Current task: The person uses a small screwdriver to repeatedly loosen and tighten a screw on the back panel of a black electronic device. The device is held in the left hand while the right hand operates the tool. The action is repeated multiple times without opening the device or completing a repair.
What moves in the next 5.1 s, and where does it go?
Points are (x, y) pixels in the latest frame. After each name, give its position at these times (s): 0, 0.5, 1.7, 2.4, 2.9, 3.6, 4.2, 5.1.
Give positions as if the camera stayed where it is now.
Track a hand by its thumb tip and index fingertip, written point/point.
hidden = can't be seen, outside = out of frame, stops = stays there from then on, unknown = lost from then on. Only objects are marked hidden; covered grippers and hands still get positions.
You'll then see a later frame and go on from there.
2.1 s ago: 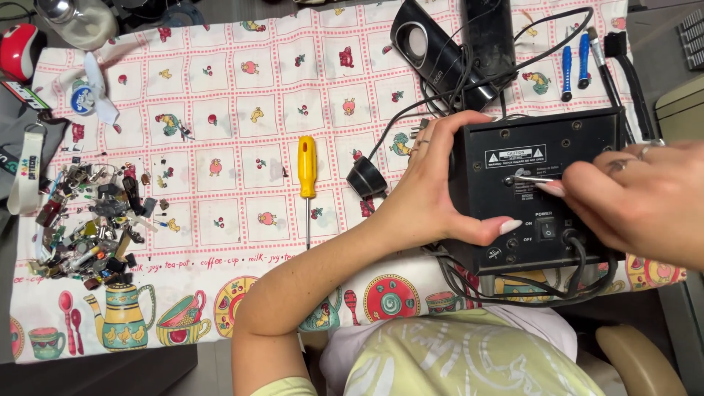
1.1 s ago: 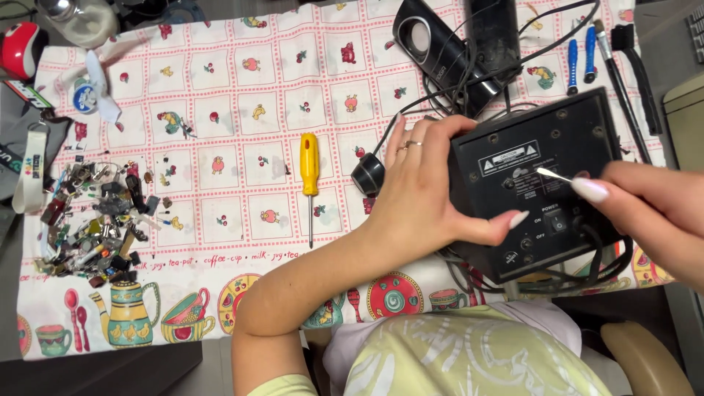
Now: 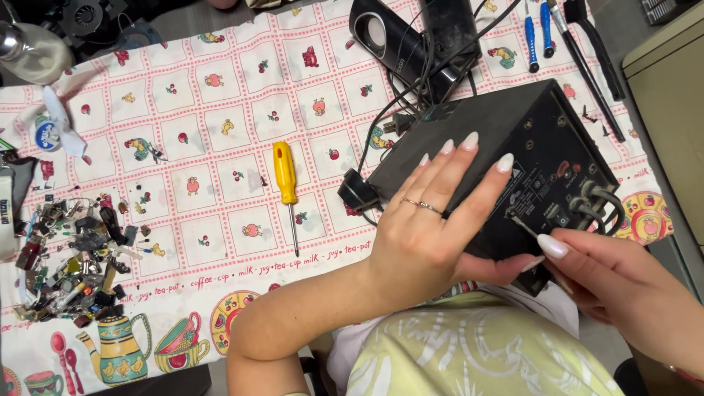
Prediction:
black box-shaped subwoofer: (495, 176) (498, 173) (510, 176) (513, 166) (512, 171) (515, 170) (514, 164) (529, 188)
orange-handled flathead screwdriver: (550, 246) (545, 241) (556, 260) (537, 230) (540, 223) (545, 243) (538, 226) (560, 220)
left hand: (537, 252)/(503, 167) (522, 237)/(501, 171) (510, 231)/(512, 189) (506, 215)/(508, 185) (511, 225)/(506, 183) (499, 213)/(506, 188) (500, 209)/(505, 184) (534, 263)/(556, 254)
right hand: (550, 246)/(585, 290) (548, 243)/(583, 274) (565, 257)/(572, 311) (540, 227)/(562, 270) (542, 229)/(549, 267) (552, 251)/(554, 272) (541, 231)/(538, 265) (621, 191)/(659, 275)

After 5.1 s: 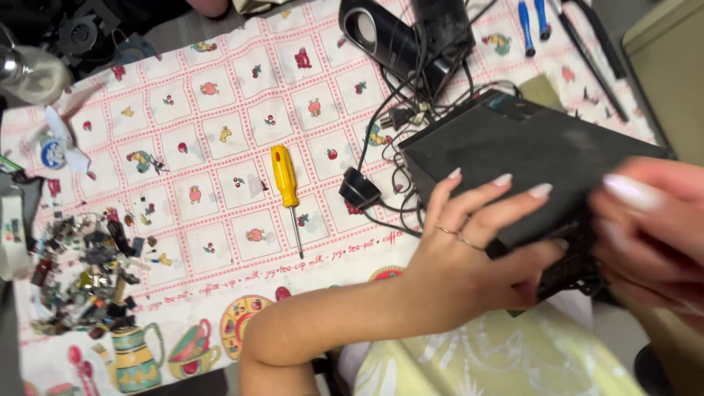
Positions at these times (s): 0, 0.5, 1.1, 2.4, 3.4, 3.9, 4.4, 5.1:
black box-shaped subwoofer: (523, 181) (518, 174) (524, 153) (522, 156) (518, 164) (517, 157) stops
orange-handled flathead screwdriver: (555, 212) (568, 208) (504, 212) (542, 227) (537, 232) (536, 213) (534, 212) (528, 208)
left hand: (530, 257)/(552, 247) (526, 246)/(511, 165) (519, 232)/(505, 157) (512, 220)/(501, 164) (513, 221)/(514, 191) (506, 211)/(509, 179) (504, 214)/(507, 180) (499, 207)/(503, 174)
right hand: (613, 182)/(655, 266) (557, 203)/(577, 205) (537, 181)/(534, 189) (549, 238)/(539, 258) (539, 235)/(544, 270) (545, 223)/(556, 238) (530, 209)/(573, 246) (533, 213)/(568, 246)

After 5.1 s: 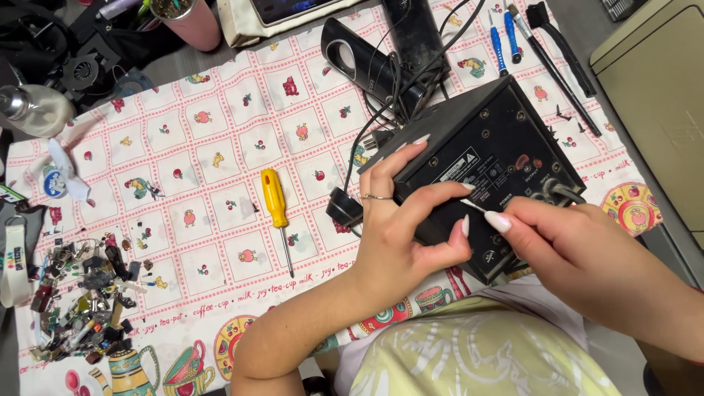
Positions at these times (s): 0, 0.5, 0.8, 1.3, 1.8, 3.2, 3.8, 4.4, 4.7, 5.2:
black box-shaped subwoofer: (481, 176) (482, 177) (478, 175) (485, 171) (483, 166) (479, 174) (474, 172) (475, 171) (473, 171) (493, 200)
orange-handled flathead screwdriver: (498, 220) (500, 221) (506, 223) (496, 213) (497, 214) (498, 195) (494, 193) (487, 194) (489, 191) (510, 152)
left hand: (465, 221)/(464, 190) (465, 225)/(467, 188) (459, 219)/(458, 183) (461, 216)/(459, 186) (460, 214)/(459, 180) (456, 213)/(455, 182) (454, 211)/(453, 180) (449, 211)/(450, 177) (449, 211)/(449, 177) (479, 243)/(481, 206)
right hand: (503, 224)/(537, 255) (504, 227)/(534, 259) (509, 233)/(530, 265) (500, 219)/(533, 252) (488, 206)/(520, 238) (505, 206)/(533, 216) (483, 189)/(540, 212) (489, 202)/(539, 213) (485, 202)/(545, 213) (498, 159)/(519, 219)

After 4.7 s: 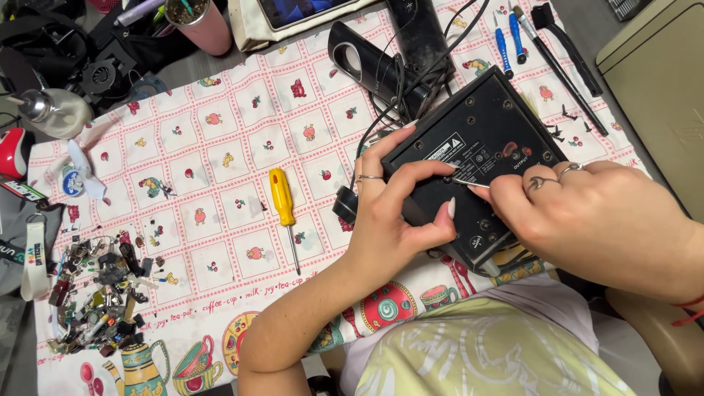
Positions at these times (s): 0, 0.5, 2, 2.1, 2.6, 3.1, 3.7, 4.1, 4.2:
black box-shaped subwoofer: (473, 167) (493, 196) (527, 183) (526, 182) (526, 183) (517, 172) (516, 178) (514, 194) (515, 196)
orange-handled flathead screwdriver: (489, 188) (509, 149) (514, 191) (513, 188) (515, 184) (511, 177) (523, 168) (528, 193) (529, 194)
left hand: (449, 207)/(449, 173) (480, 239)/(481, 202) (498, 200)/(469, 147) (499, 199)/(469, 146) (498, 196)/(464, 141) (487, 181)/(467, 136) (495, 204)/(478, 156) (502, 226)/(487, 175) (503, 228)/(488, 176)
right hand: (486, 199)/(546, 210) (497, 155)/(519, 214) (515, 185)/(570, 172) (516, 185)/(571, 186) (505, 176)/(583, 206) (519, 173)/(578, 172) (538, 183)/(540, 179) (546, 193)/(570, 204) (546, 194)/(571, 207)

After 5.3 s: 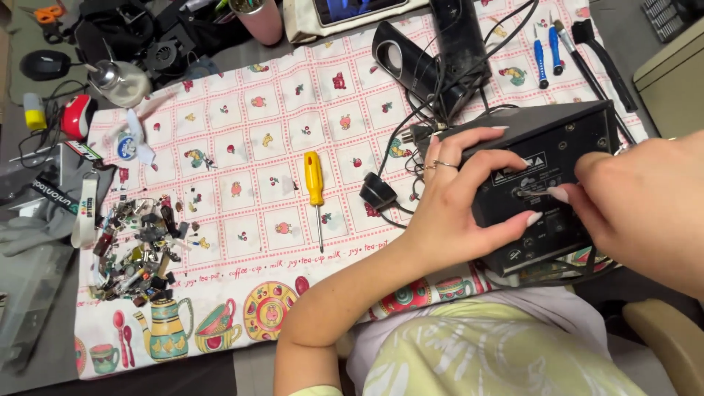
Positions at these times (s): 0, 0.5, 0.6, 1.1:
orange-handled flathead screwdriver: (559, 194) (537, 194) (538, 193) (546, 186)
left hand: (530, 217)/(519, 167) (526, 207)/(507, 157) (525, 208)/(507, 156) (533, 211)/(511, 160)
right hand: (564, 184)/(619, 199) (558, 201)/(579, 180) (565, 210)/(566, 168) (571, 189)/(599, 187)

